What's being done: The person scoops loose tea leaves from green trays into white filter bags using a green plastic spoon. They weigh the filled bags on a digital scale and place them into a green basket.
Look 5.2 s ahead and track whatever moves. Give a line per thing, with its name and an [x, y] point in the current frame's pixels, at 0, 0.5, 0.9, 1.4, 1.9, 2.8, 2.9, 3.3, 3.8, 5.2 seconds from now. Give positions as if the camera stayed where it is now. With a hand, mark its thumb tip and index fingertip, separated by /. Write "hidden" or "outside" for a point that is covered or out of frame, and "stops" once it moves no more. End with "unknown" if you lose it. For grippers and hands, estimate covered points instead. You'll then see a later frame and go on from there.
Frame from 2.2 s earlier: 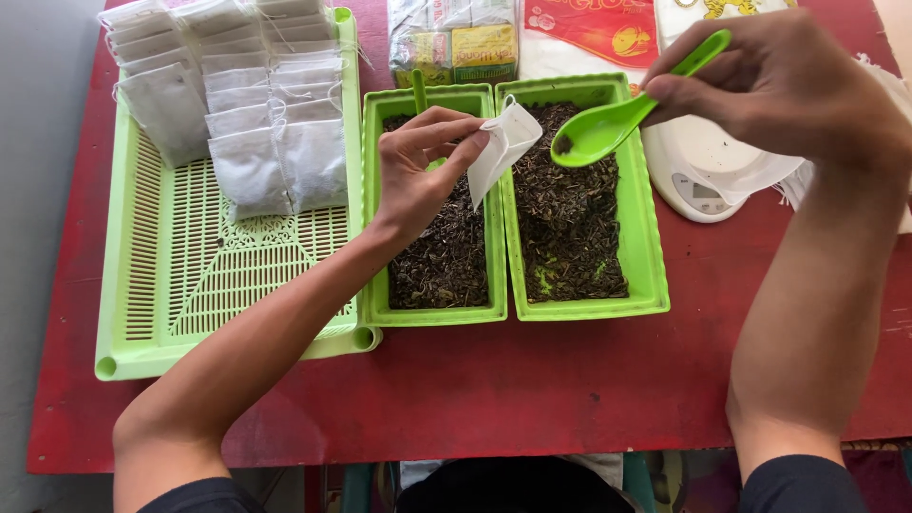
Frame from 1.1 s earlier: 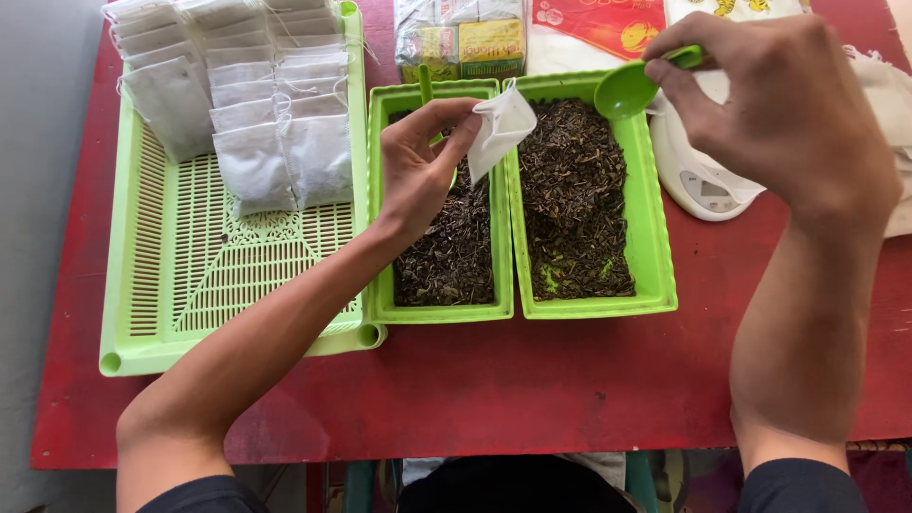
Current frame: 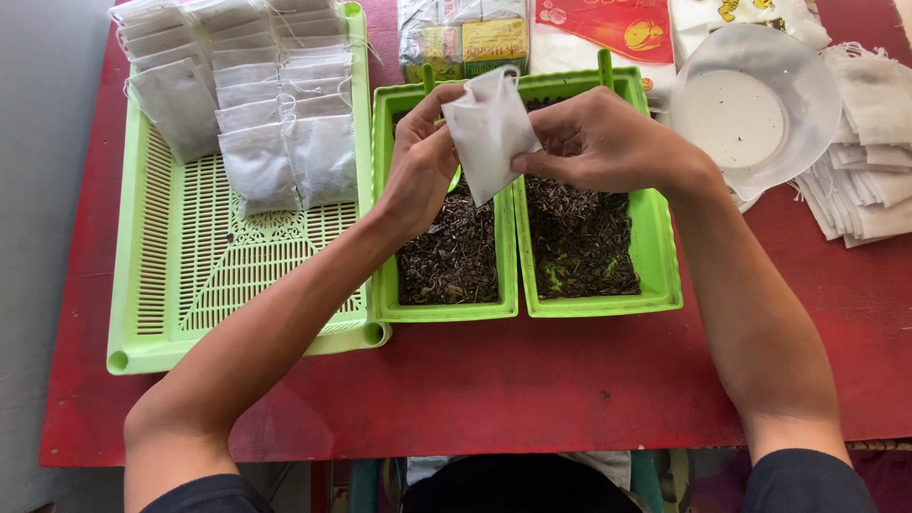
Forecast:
white filter bag: [490, 135] [523, 69] [568, 85] [516, 147] [540, 129] [524, 134] [520, 128] [537, 125] [557, 128] [552, 66]
left hand: [472, 121]/[481, 105] [503, 145]/[516, 134] [505, 144]/[491, 128] [504, 141]/[508, 116] [506, 139]/[509, 131] [495, 133]/[492, 124] [481, 119]/[478, 112] [499, 130]/[495, 114] [543, 156]/[522, 107] [531, 64]/[531, 55]
right hand: [519, 168]/[512, 163] [539, 118]/[535, 97] [551, 133]/[571, 100] [524, 165]/[524, 137] [552, 121]/[558, 110] [549, 130]/[547, 113] [558, 119]/[555, 103] [549, 136]/[554, 124] [547, 142]/[592, 135] [605, 97]/[617, 79]

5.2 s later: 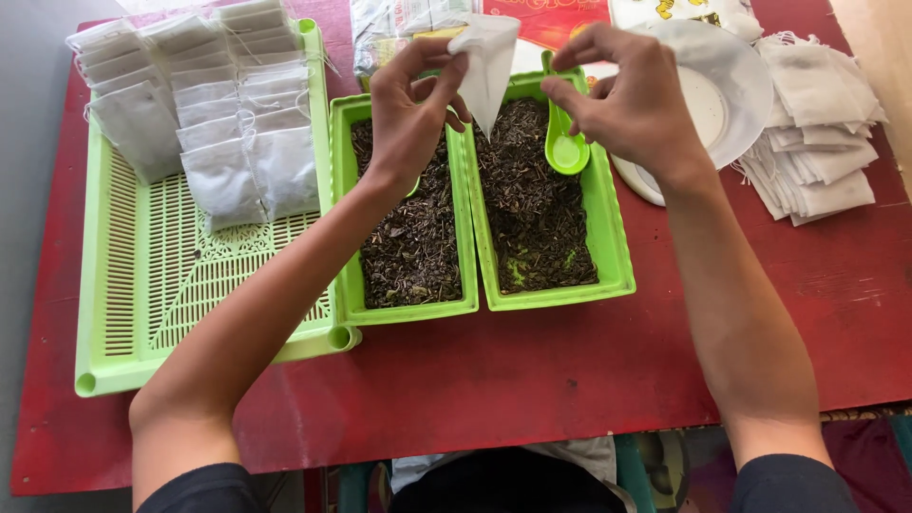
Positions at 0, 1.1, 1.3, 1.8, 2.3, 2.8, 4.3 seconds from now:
white filter bag: [486, 67] [469, 88] [471, 87] [502, 99] [486, 86] [488, 87] [476, 90]
green plastic spoon: [563, 125] [572, 127] [571, 121] [585, 98] [572, 74] [594, 145] [543, 91]
left hand: [465, 65]/[465, 57] [443, 89]/[443, 80] [446, 85]/[446, 73] [477, 101]/[477, 88] [462, 88]/[461, 78] [460, 85]/[466, 80] [455, 87]/[457, 85]
right hand: [538, 94]/[548, 76] [571, 104]/[565, 78] [574, 100]/[567, 88] [596, 82]/[597, 80] [585, 58]/[585, 55] [585, 99]/[580, 102] [544, 89]/[536, 76]

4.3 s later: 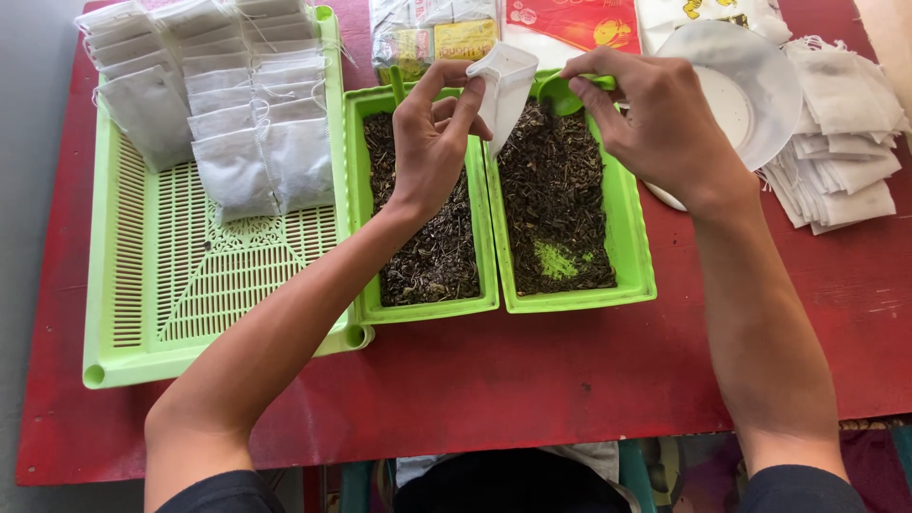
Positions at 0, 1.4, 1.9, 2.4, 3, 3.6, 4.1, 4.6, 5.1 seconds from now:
white filter bag: [504, 88] [514, 94] [525, 106] [533, 128] [521, 104] [504, 81] stops
green plastic spoon: [573, 91] [589, 148] [648, 78] [634, 49] [634, 34] [577, 81] [578, 98] [567, 87] [576, 92]
left hand: [483, 85]/[485, 83] [496, 93]/[492, 90] [507, 105]/[505, 94] [523, 117]/[519, 107] [500, 98]/[501, 90] [482, 84]/[479, 71] stops
right hand: [574, 89]/[567, 76] [595, 119]/[598, 131] [677, 37]/[686, 37] [667, 7]/[672, 20] [661, 9]/[659, 14] [589, 61]/[593, 67] [588, 94]/[592, 85] [572, 95]/[570, 69] [585, 92]/[587, 78]

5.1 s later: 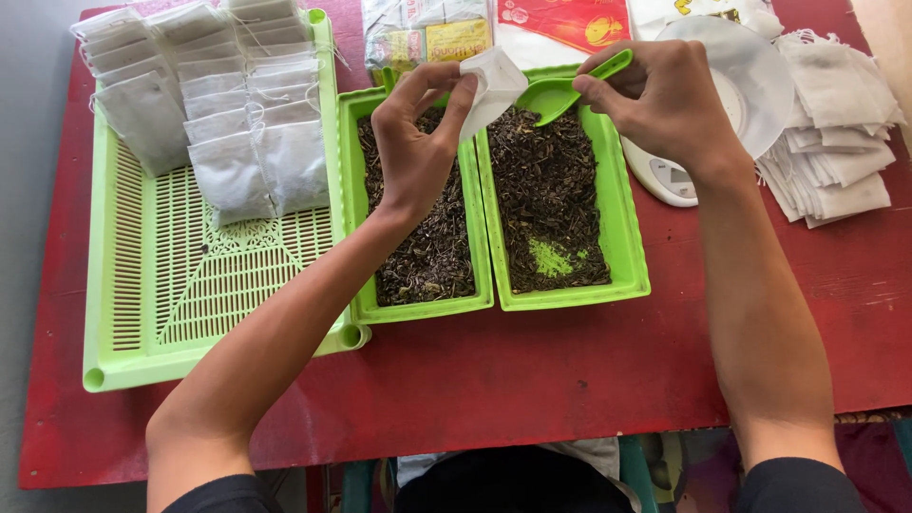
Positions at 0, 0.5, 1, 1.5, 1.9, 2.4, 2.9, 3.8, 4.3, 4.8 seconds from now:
white filter bag: [492, 86] [506, 100] [517, 126] [515, 120] [503, 104] [501, 102] [502, 110] [513, 115] [517, 125] [523, 126]
green plastic spoon: [567, 91] [628, 30] [598, 49] [574, 62] [602, 59] [584, 86] [574, 91] [634, 47] [613, 54] [585, 67]
left hand: [472, 86]/[467, 76] [489, 96]/[482, 81] [506, 107]/[500, 91] [503, 103]/[497, 88] [482, 90]/[481, 76] [479, 89]/[478, 70] [482, 93]/[481, 75] [497, 104]/[494, 87] [504, 109]/[503, 89] [512, 112]/[510, 92]
right hand: [576, 90]/[578, 77] [654, 10]/[664, 7] [606, 55]/[621, 25] [591, 82]/[590, 46] [609, 66]/[615, 38] [592, 92]/[597, 62] [582, 93]/[581, 79] [653, 27]/[657, 27] [629, 41]/[634, 32] [593, 78]/[608, 48]

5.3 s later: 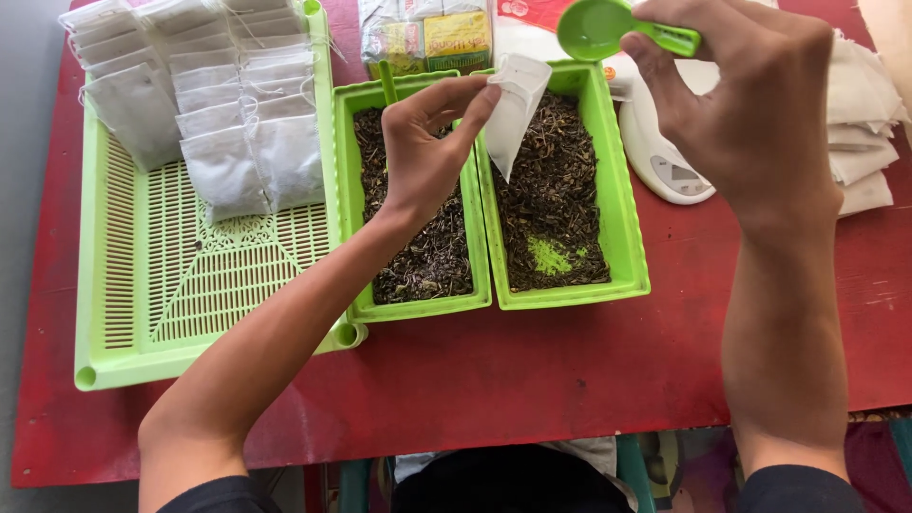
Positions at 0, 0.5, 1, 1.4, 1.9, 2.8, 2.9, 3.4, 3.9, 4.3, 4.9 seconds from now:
white filter bag: [514, 110] [508, 109] [507, 113] [508, 110] [510, 105] [520, 117] [522, 117] [523, 126] [486, 94] stops
green plastic spoon: [617, 30] [595, 103] [600, 110] [587, 115] [585, 103] [645, 45] [639, 50] [594, 66] [612, 89] [564, 223] [583, 113]
left hand: [496, 98]/[493, 80] [491, 93]/[487, 75] [492, 94]/[491, 80] [490, 94]/[489, 78] [491, 93]/[487, 69] [509, 105]/[508, 77] [509, 105]/[509, 78] [513, 107]/[513, 82] [456, 76]/[465, 67] stops
right hand: [622, 36]/[641, 13] [596, 103]/[615, 81] [604, 109]/[613, 90] [588, 114]/[599, 103] [591, 96]/[592, 85] [662, 28]/[672, 23] [654, 36]/[666, 31] [604, 76]/[616, 47] [613, 93]/[640, 81] [555, 204]/[572, 216] [578, 87]/[585, 100]

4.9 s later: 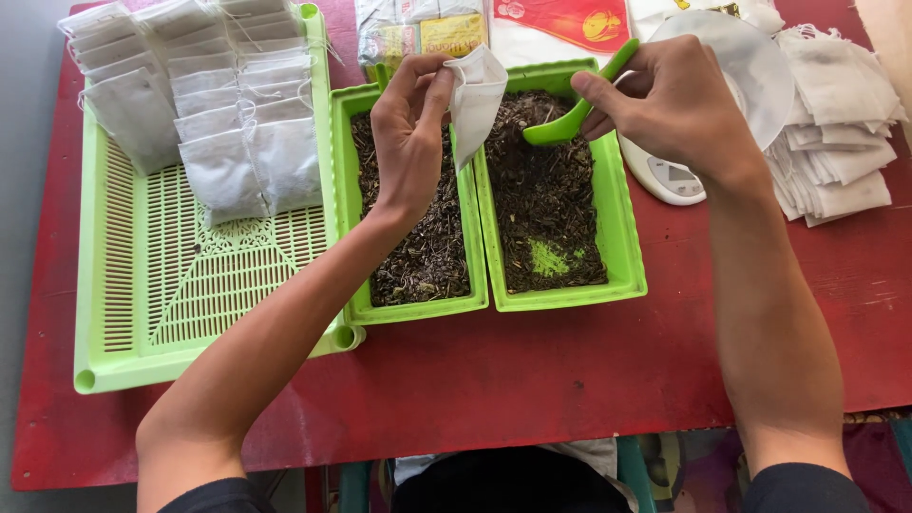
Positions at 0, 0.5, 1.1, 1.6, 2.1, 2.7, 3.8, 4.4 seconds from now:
green plastic spoon: [577, 114] [564, 71] [542, 91] [599, 111] [590, 117] [590, 116] [588, 92] [588, 89]
left hand: [447, 75]/[457, 71] [438, 74]/[446, 69] [431, 71]/[435, 66] [437, 73]/[442, 70] [440, 73]/[446, 72] [442, 75]/[450, 72] stops
right hand: [572, 88]/[579, 102] [574, 93]/[561, 57] [570, 115]/[549, 81] [609, 91]/[635, 103] [598, 99]/[625, 112] [598, 104]/[625, 113] [602, 78]/[604, 73] [604, 71]/[606, 65]

